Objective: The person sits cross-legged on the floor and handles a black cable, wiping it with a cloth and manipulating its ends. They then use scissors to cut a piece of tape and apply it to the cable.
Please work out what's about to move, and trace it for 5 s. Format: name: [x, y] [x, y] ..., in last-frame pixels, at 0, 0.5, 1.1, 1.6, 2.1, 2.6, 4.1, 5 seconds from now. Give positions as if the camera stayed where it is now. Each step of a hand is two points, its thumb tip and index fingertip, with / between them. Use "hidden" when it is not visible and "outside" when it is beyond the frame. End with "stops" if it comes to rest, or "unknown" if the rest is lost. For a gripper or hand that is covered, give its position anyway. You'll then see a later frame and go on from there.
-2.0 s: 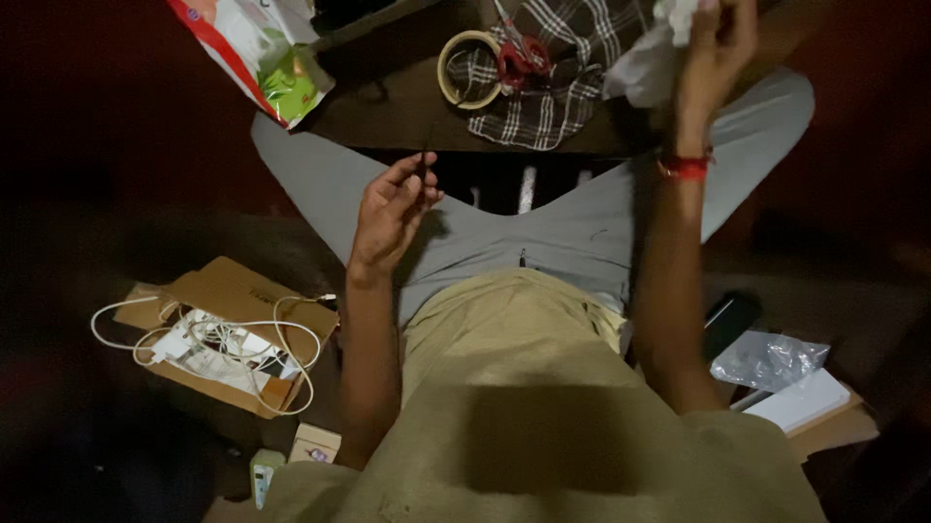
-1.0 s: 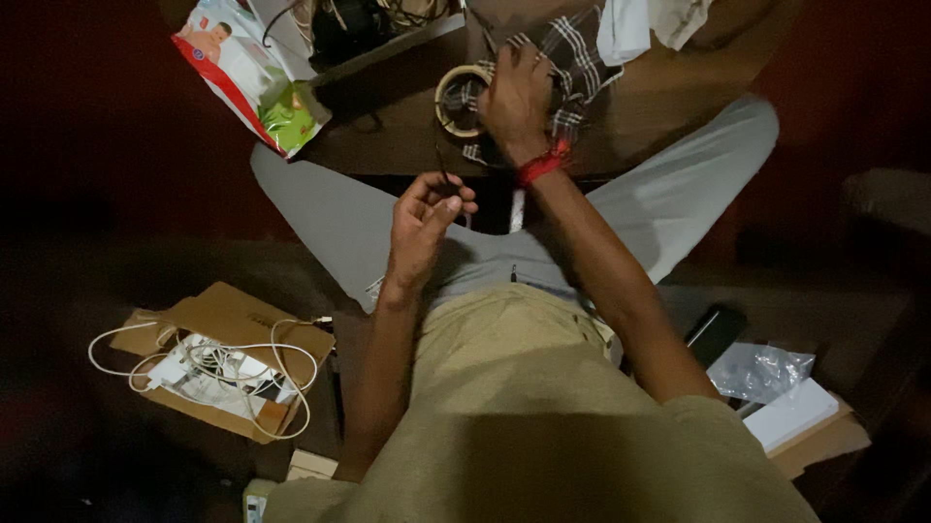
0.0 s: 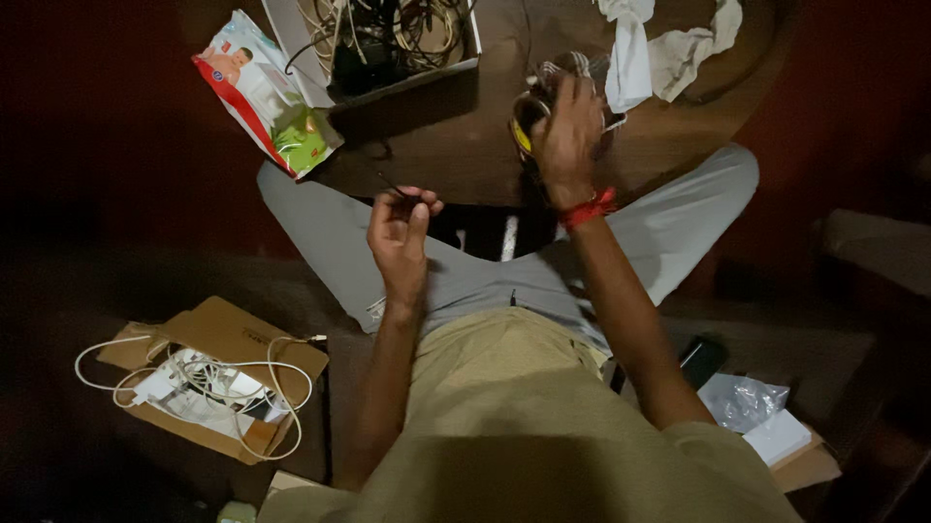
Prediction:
black USB cable: [393, 186] [460, 164] [502, 142] [497, 151] [508, 180] [517, 187] [525, 220] [529, 191]
roll of masking tape: [529, 128] [524, 111] [542, 117] [576, 18] [559, 9] stops
red-handled scissors: [553, 84] [552, 97] [547, 126] [570, 29] [561, 9] stops
dark plaid cloth: [567, 109] [542, 133] [534, 94] [535, 118] [521, 108] [525, 131] [512, 172] [542, 152]
left hand: [421, 203]/[418, 194] [473, 186]/[473, 174] [515, 145]/[521, 136] [499, 157]/[502, 145] [510, 194]/[512, 167] [517, 198]/[518, 186] [519, 213]/[524, 214] [519, 188]/[526, 206]
right hand: [549, 115]/[565, 75] [552, 102]/[563, 80] [559, 105]/[563, 80] [596, 3]/outside [557, 53]/[575, 21] [561, 175]/[564, 166] [531, 190]/[522, 174] [545, 160]/[530, 150]

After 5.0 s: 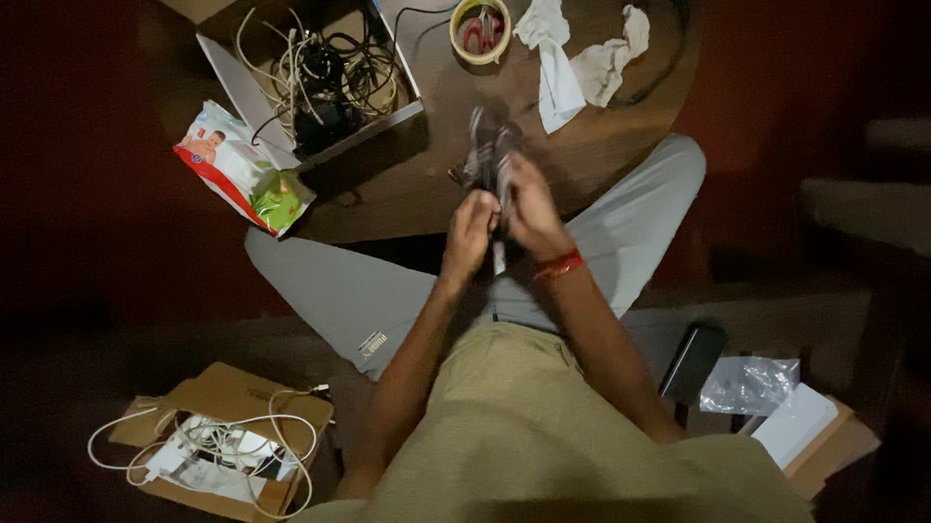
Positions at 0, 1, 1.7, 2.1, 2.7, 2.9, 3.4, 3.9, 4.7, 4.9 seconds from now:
black USB cable: [493, 196] [469, 193] [460, 240] [528, 205] [609, 174] [623, 176] [604, 176] [636, 115] [669, 105] [676, 102]
dark plaid cloth: [490, 157] [462, 179] [505, 139] [516, 136] stops
crumpled dirty beige wipe: [608, 61] [608, 61] [608, 61] [608, 61] [608, 61] [608, 61] [608, 61] [608, 61] [570, 60] [568, 52]
left hand: [485, 195]/[496, 211] [471, 209]/[485, 215] [449, 264]/[453, 286] [503, 226]/[512, 228] [544, 208]/[541, 202] [535, 195]/[536, 183] [557, 173]/[555, 167] [637, 120]/[629, 114] [560, 124]/[558, 89] [559, 120]/[565, 96]
right hand: [501, 165]/[485, 158] [480, 189]/[465, 189] [531, 96]/[520, 90] [559, 134]/[538, 159] [691, 105]/[683, 92] [686, 105]/[676, 93] [668, 116]/[668, 100] [657, 152]/[652, 131] [728, 76]/[737, 70] [684, 94]/[669, 76]

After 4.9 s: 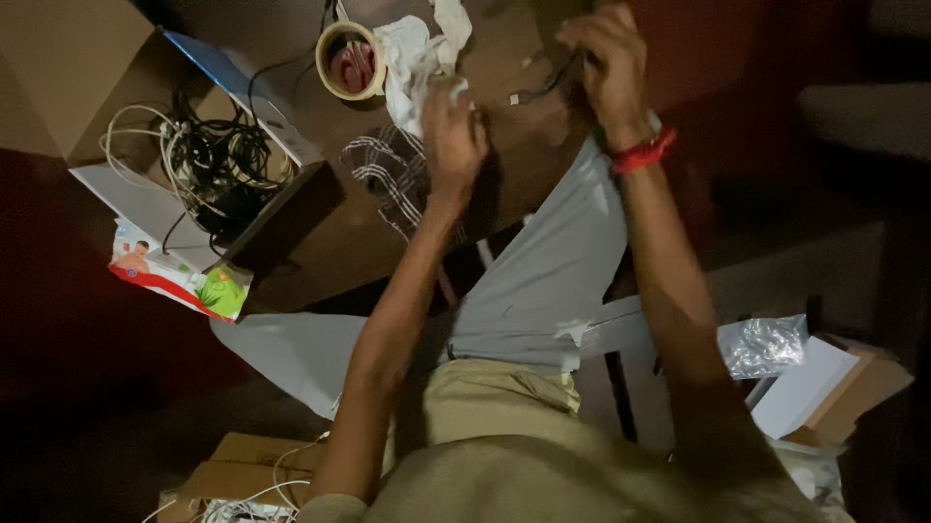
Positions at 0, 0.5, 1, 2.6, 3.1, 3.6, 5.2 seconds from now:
black USB cable: [589, 55] [667, 69] [441, 81] [510, 83] [486, 91] [541, 99] [486, 107]
crumpled dirty beige wipe: [444, 44] [449, 71] stops
left hand: [474, 110]/[469, 84] [550, 74]/[549, 67] [441, 113]/[443, 108] [527, 124]/[531, 122] [494, 132]/[491, 128] [519, 177]/[515, 164] [494, 117]/[486, 102]
right hand: [597, 41]/[569, 29] [722, 41]/[715, 36] [546, 76]/[536, 58] outside unknown

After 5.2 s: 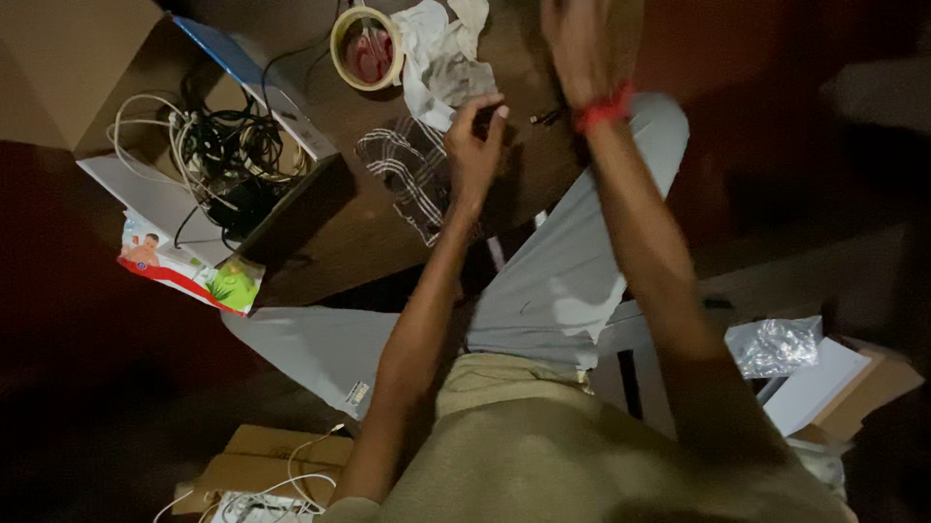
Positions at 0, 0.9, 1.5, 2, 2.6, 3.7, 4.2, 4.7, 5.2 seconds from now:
black USB cable: [498, 99] [461, 199] [470, 218] [460, 226] [437, 292] [378, 265] [378, 259] stops
crumpled dirty beige wipe: [463, 61] [463, 61] [463, 61] [463, 61] [463, 61] [463, 61] [463, 61] [440, 70] [412, 81]
left hand: [505, 109]/[497, 94] [428, 210]/[420, 207] [437, 219]/[427, 225] [428, 221]/[422, 229] [435, 293]/[437, 287] [387, 259]/[387, 261] [386, 254]/[386, 257] [386, 254]/[386, 258] [391, 248]/[392, 249]

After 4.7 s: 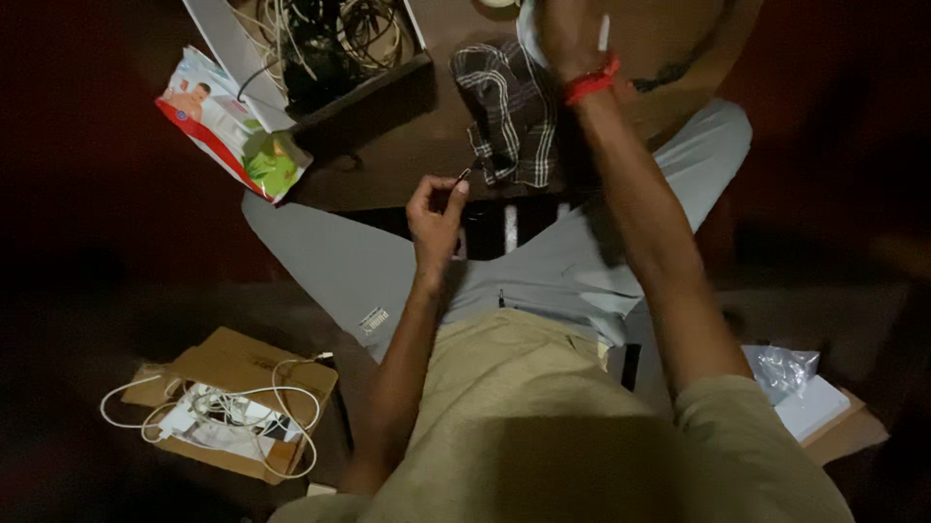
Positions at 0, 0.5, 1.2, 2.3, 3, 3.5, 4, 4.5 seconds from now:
black USB cable: [454, 186] [465, 182] [498, 178] [522, 180] [518, 185] [505, 191] [525, 181] [548, 166]
crumpled dirty beige wipe: [575, 33] [567, 21] [588, 76] [588, 76] [588, 76] [567, 68] hidden hidden
left hand: [462, 184]/[456, 190] [480, 173]/[476, 178] [500, 174]/[496, 179] [519, 190]/[513, 185] [520, 192]/[509, 190] [512, 193]/[506, 201] [515, 173]/[524, 168] [505, 157]/[523, 154]

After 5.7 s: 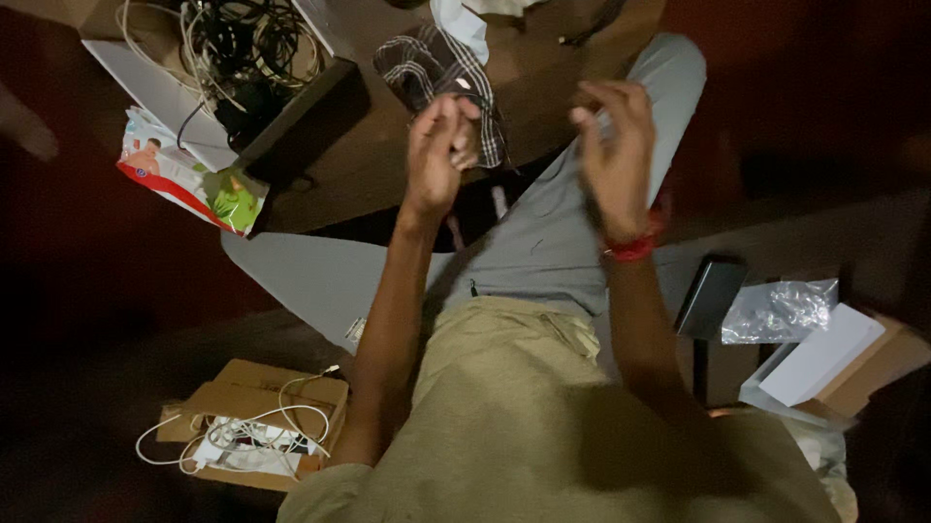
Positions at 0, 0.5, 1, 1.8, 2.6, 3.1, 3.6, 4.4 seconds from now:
black USB cable: [473, 105] [498, 127] [530, 141] [533, 155] [547, 119] [575, 120] [526, 110] hidden
left hand: [444, 101]/[471, 117] [464, 104]/[479, 127] [521, 141]/[522, 151] [477, 191]/[476, 192] [533, 121]/[513, 91] [563, 110]/[566, 113] [519, 110]/[519, 107] outside
right hand: [569, 117]/[577, 95] [537, 130]/[521, 119] [573, 109]/[546, 108] [626, 93]/[617, 80] [568, 127]/[571, 83] unknown

